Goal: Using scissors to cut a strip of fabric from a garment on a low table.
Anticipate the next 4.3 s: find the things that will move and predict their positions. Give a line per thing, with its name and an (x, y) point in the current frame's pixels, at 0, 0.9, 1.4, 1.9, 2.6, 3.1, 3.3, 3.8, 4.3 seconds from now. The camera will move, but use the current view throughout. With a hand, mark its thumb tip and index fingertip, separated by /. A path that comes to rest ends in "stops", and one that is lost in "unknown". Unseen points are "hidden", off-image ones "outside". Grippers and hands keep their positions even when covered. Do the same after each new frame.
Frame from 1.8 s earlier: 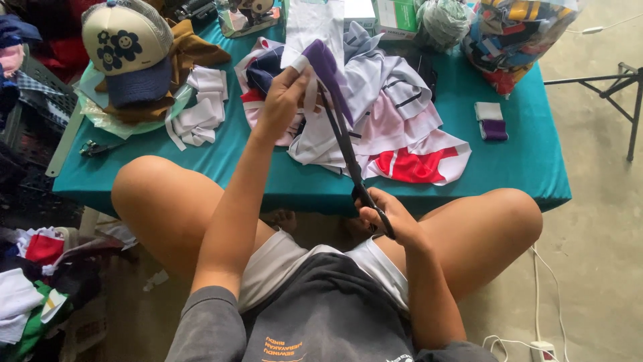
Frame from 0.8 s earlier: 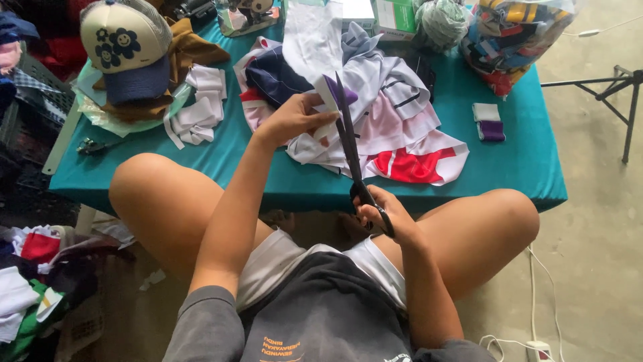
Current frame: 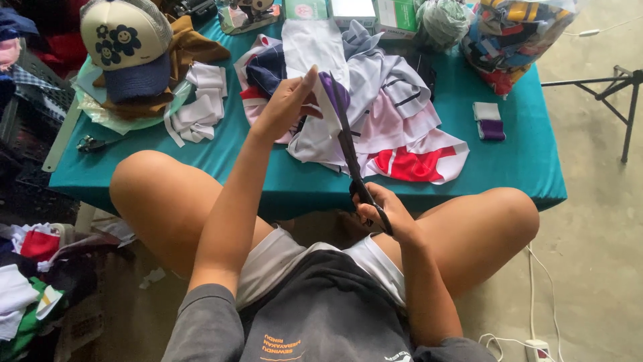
left hand: (316, 71)/(333, 93) (318, 70)/(316, 99) (310, 64)/(306, 99) (310, 64)/(315, 95) (310, 62)/(310, 94) (313, 64)/(319, 94) (313, 64)/(320, 95) (318, 68)/(321, 101) (317, 69)/(322, 102)

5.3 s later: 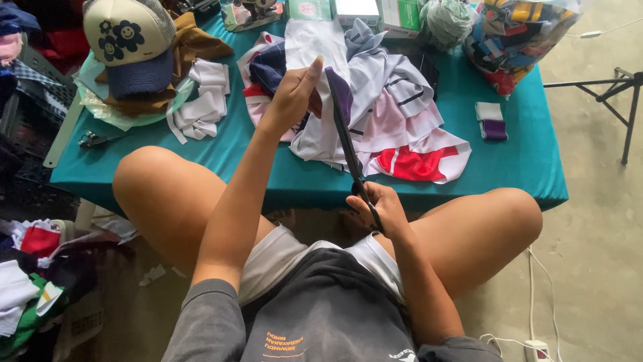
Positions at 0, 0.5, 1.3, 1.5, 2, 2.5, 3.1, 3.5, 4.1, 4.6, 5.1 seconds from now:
large black scissors: (350, 154) (383, 158) (367, 138) (367, 143) (357, 151) (358, 158) (365, 149) (369, 148) (365, 150) (363, 152) (355, 158)
white and purple fabric piece: (329, 88) (322, 87) (329, 89) (331, 87) (326, 75) (332, 84) (341, 86) (343, 89) (347, 91) (346, 96) (342, 105)
left hand: (321, 62)/(318, 96) (292, 51)/(292, 79) (328, 68)/(329, 79) (328, 62)/(330, 77) (306, 48)/(299, 73) (320, 61)/(309, 86) (354, 92)/(347, 111) (357, 97)/(364, 103) (342, 79)/(349, 110) (346, 85)/(351, 94) (339, 102)/(329, 117)
right hand: (346, 198)/(364, 207) (391, 200)/(392, 201) (365, 184)/(372, 182) (368, 184)/(372, 185) (369, 201)/(368, 199) (370, 202)/(366, 199) (371, 190)/(365, 195) (379, 188)/(366, 191) (373, 191)/(365, 193) (366, 192)/(364, 197) (363, 185)/(361, 198)

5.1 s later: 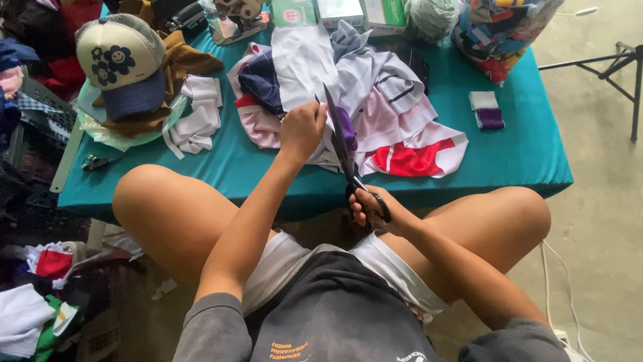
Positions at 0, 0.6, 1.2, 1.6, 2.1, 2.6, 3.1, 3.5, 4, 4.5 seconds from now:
large black scissors: (345, 161) (354, 144) (337, 163) (342, 148) (337, 145) (331, 140) (329, 142) (332, 140) (328, 146) (332, 143)
white and purple fabric piece: (328, 109) (321, 93) (323, 98) (310, 84) (311, 83) (317, 86) (308, 84) (319, 92) (307, 92) (308, 97)
left hand: (324, 106)/(316, 122) (311, 81)/(328, 118) (310, 69)/(310, 79) (280, 41)/(286, 40) (266, 38)/(292, 35) (281, 46)/(308, 54) (266, 43)/(299, 43) (299, 57)/(303, 53) (293, 55)/(270, 46) (287, 63)/(267, 47)
right hand: (354, 187)/(354, 200) (358, 191)/(361, 198) (349, 200)/(356, 208) (348, 186)/(350, 191) (349, 193)/(346, 190) (340, 188)/(339, 185) stops

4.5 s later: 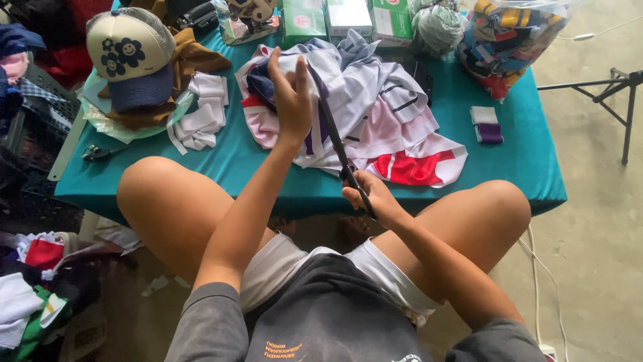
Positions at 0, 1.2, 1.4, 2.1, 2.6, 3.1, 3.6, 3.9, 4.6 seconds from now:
large black scissors: (339, 147) (341, 144) (340, 144) (341, 144) (344, 142) (345, 142) (344, 142) (344, 141) (350, 138)
white and purple fabric piece: (318, 101) (319, 103) (319, 102) (320, 98) (324, 97) (323, 96) (324, 96) (326, 96) (329, 90)
left hand: (300, 66)/(280, 50) (309, 68)/(300, 100) (310, 70)/(307, 93) (306, 73)/(312, 97) (317, 78)/(321, 101) (316, 75)/(319, 99) (313, 74)/(318, 98) (314, 75)/(318, 99) (328, 83)/(336, 107)
right hand: (343, 190)/(346, 189) (345, 192)/(347, 188) (350, 192)/(347, 190) (351, 195)/(349, 192) (351, 191)/(347, 189) (350, 190)/(351, 190) (349, 191)/(354, 193) (346, 190)/(359, 195) (349, 185)/(351, 188)

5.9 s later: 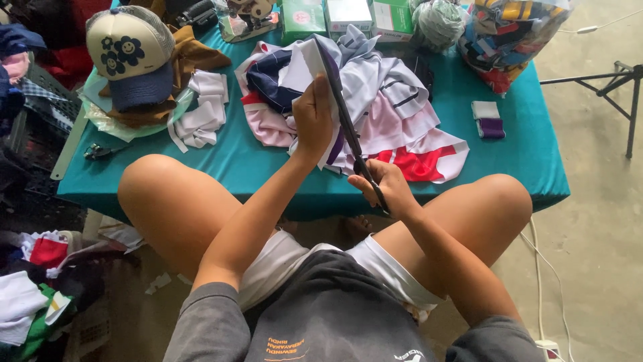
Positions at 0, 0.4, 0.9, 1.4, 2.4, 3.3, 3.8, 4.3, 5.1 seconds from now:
large black scissors: (350, 132) (355, 135) (360, 155) (396, 126) (371, 131) (346, 143) (351, 134) (360, 131) (355, 132)
white and purple fabric piece: (327, 90) (329, 91) (320, 105) (322, 113) (320, 110) (314, 100) (325, 97) (334, 103) (332, 105)
left hand: (323, 83)/(336, 99) (323, 82)/(336, 97) (280, 72)/(297, 79) (313, 74)/(310, 89) (297, 57)/(309, 73) (299, 53)/(306, 48) (324, 77)/(321, 42) (345, 110)/(332, 63) (330, 79)/(333, 64)
right hand: (348, 178)/(360, 186) (356, 180)/(368, 189) (372, 182)/(370, 194) (391, 165)/(392, 174) (376, 182)/(375, 181) (363, 194)/(361, 196) (363, 186)/(360, 187) (370, 182)/(361, 182) (363, 185)/(360, 185)

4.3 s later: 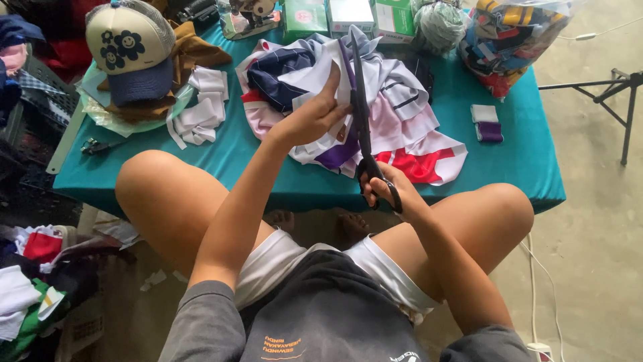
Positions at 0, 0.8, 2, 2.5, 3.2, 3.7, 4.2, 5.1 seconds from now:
large black scissors: (363, 131) (357, 132) (356, 133) (357, 134) (359, 133) (356, 144) (378, 147) (350, 150)
white and purple fabric piece: (337, 103) (336, 104) (337, 106) (337, 104) (337, 106) (333, 116) (317, 117) (318, 114)
left hand: (348, 109)/(336, 62) (334, 78)/(338, 64) (338, 81)/(332, 59) (336, 81)/(337, 64) (339, 85)/(338, 61) (309, 61)/(329, 74) (290, 63)/(297, 70) (302, 55)/(307, 64)
right hand: (371, 182)/(362, 182) (365, 185)/(361, 185) (363, 184)/(358, 186) (368, 187)/(365, 190) (362, 183)/(372, 190) (365, 188)/(370, 194) (389, 190)/(393, 187) (372, 200)/(368, 204)

